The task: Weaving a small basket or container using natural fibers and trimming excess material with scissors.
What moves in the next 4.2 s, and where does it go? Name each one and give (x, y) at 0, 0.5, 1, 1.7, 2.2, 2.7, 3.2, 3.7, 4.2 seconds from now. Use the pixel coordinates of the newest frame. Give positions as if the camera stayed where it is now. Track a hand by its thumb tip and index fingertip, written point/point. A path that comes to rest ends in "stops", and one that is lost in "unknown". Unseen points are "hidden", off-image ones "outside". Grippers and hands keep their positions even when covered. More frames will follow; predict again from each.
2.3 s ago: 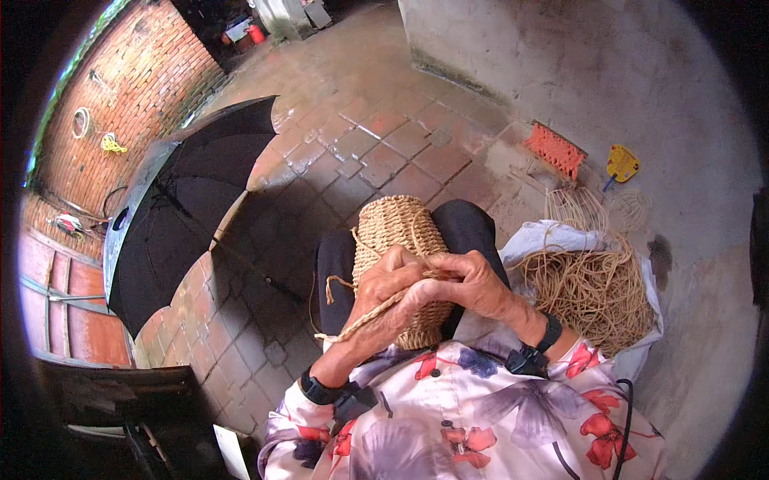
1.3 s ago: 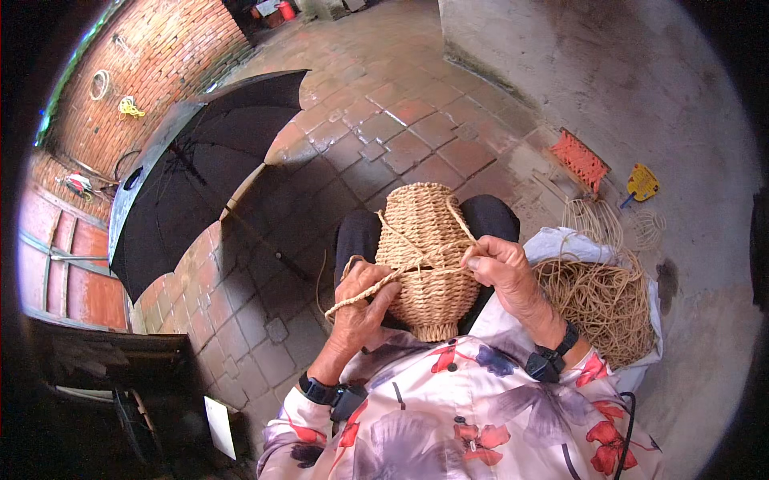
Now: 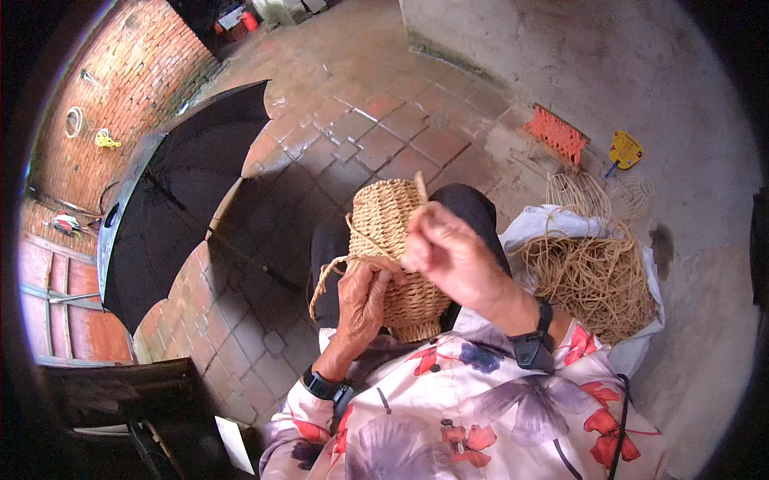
twisted fiber weaving cord: (382, 258) (392, 254) (372, 254) (388, 255) (394, 257) (398, 258) (402, 260) (399, 263) (404, 254)
left hand: (387, 270)/(392, 276) (382, 261)/(386, 269) (396, 272)/(396, 265) (394, 267)/(391, 263) (394, 263)/(387, 256) (389, 272)/(396, 259) (392, 271)/(400, 263) (391, 266)/(387, 247) (397, 254)/(391, 236)
right hand: (431, 214)/(414, 223) (430, 209)/(421, 224) (406, 281)/(397, 284) (415, 263)/(408, 253) (407, 268)/(406, 259) (408, 267)/(408, 259) (410, 268)/(408, 260) (407, 276)/(414, 270) (415, 262)/(422, 260)

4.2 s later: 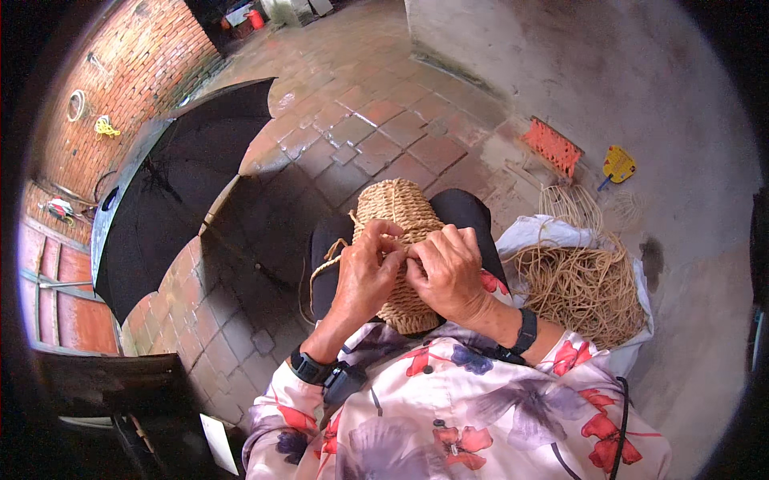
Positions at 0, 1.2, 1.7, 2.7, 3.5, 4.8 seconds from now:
twisted fiber weaving cord: (405, 252) (407, 251) (409, 252) (407, 257) (491, 245) (403, 246)
left hand: (398, 252)/(393, 234) (398, 254)/(397, 240) (402, 266)/(400, 258) (400, 265)/(392, 259) (398, 266)/(389, 259) (404, 297)/(407, 287)
right hand: (415, 260)/(422, 258) (416, 264)/(424, 258) (415, 258)/(423, 253) (416, 261)/(423, 257) (684, 210)/(661, 195) (440, 186)/(420, 201)

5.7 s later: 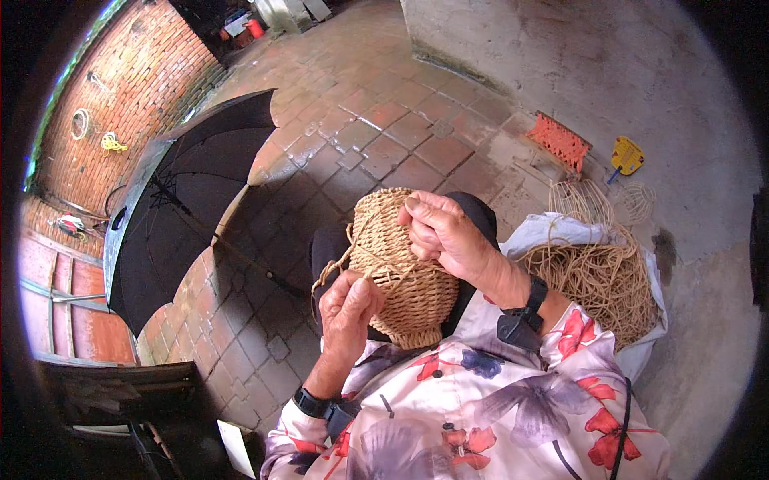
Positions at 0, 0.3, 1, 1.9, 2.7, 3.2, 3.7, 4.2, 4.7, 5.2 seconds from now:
twisted fiber weaving cord: (394, 269) (394, 270) (407, 271) (406, 266) (447, 295) (458, 266) (421, 277) (408, 272) (414, 274) (423, 278)
left hand: (363, 280)/(367, 298) (365, 276)/(370, 296) (342, 296)/(349, 293) (361, 279)/(354, 256) (356, 296)/(351, 286) (388, 282)/(382, 280) (393, 292)/(400, 275) (399, 291)/(402, 281) (396, 292)/(399, 283) (397, 281)/(400, 278)
right hand: (411, 203)/(407, 221) (406, 202)/(405, 220) (443, 168)/(436, 170) (409, 183)/(401, 201) (441, 264)/(447, 264) (477, 202)/(463, 201) (441, 282)/(438, 277) (431, 279)/(426, 274) (433, 280)/(426, 273) (447, 281)/(430, 266)

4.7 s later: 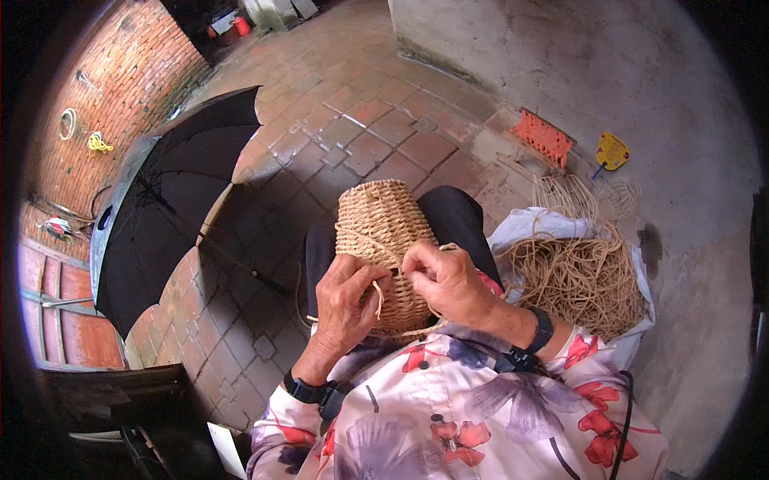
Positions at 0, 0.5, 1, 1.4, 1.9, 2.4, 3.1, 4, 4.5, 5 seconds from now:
woven fiber basket: (388, 256) (386, 256) (389, 257) (384, 259) (390, 266) (389, 265) (390, 265) (376, 263) stops
twisted fiber weaving cord: (398, 266) (406, 270) (415, 270) (390, 268) (360, 276) (343, 280) (302, 308) (373, 284) (367, 272) (372, 272)
left hand: (380, 286)/(383, 276) (381, 273)/(384, 271) (356, 277)/(356, 276) (318, 281)/(323, 282) (311, 269)/(302, 264) (302, 288)/(304, 274) (233, 356)/(230, 360) (372, 309)/(361, 305) (301, 245)/(314, 275) (303, 246)/(316, 276)
right hand: (417, 273)/(410, 266) (431, 272)/(414, 258) (476, 220)/(477, 208) (416, 186)/(417, 181) (383, 203)/(394, 187) (381, 201)/(393, 188) (383, 197)/(395, 185) (369, 260)/(362, 251) (388, 253)/(407, 271) (396, 247)/(411, 260)

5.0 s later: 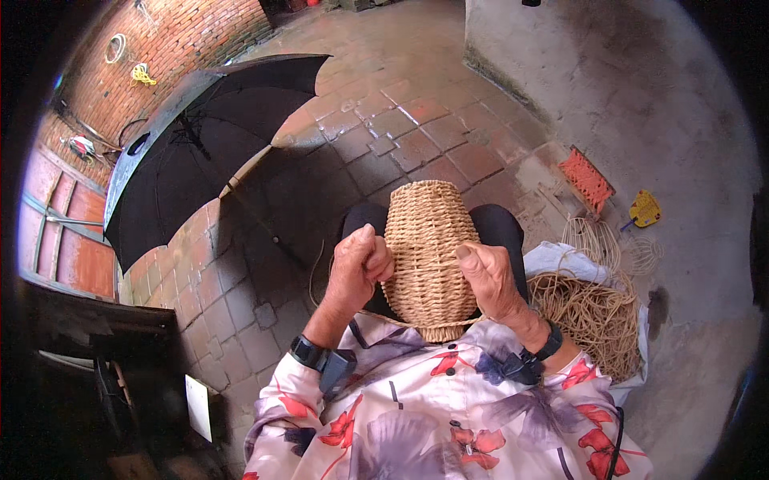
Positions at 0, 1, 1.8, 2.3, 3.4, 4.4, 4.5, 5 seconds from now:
woven fiber basket: (431, 259) (439, 259) (445, 257) (445, 258) (451, 260) stops
twisted fiber weaving cord: (427, 270) (463, 258) (446, 267) (451, 287) (431, 265) (459, 274) (460, 270) (450, 264)
left hand: (362, 226)/(366, 260) (404, 283)/(406, 268) (434, 274)/(437, 262) (443, 266)/(430, 278) (408, 273)/(391, 275) (420, 234)/(425, 259) (417, 235)/(420, 261) (405, 239)/(400, 268)
right hand: (459, 251)/(464, 268) (497, 260)/(489, 230) (464, 269)/(478, 261) (471, 276)/(467, 278) (460, 248)/(466, 243) (484, 236)/(480, 256) (478, 235)/(479, 258) (467, 236)/(478, 258)

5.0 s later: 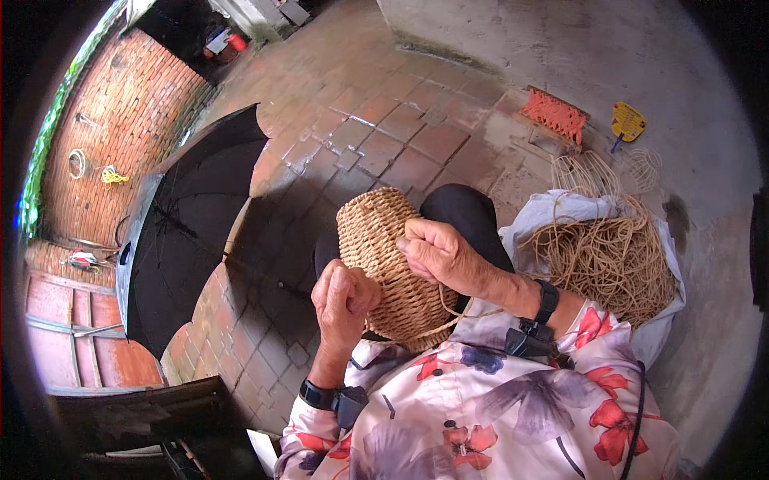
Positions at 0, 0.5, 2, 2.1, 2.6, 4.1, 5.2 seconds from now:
twisted fiber weaving cord: (392, 276) hidden (454, 267) (456, 267) (397, 274) (398, 275) (379, 271)
left hand: (337, 269)/(347, 294) (405, 267)/(390, 265) (385, 285)/(382, 279) (386, 287)/(383, 281) (391, 284)/(390, 281) (374, 282)/(378, 284) (386, 272)/(387, 271)
right hand: (399, 243)/(421, 258) (389, 288)/(387, 273) (388, 285)/(393, 280) (379, 295)/(381, 286) (404, 261)/(407, 228) (418, 266)/(428, 267) (406, 273)/(415, 275)

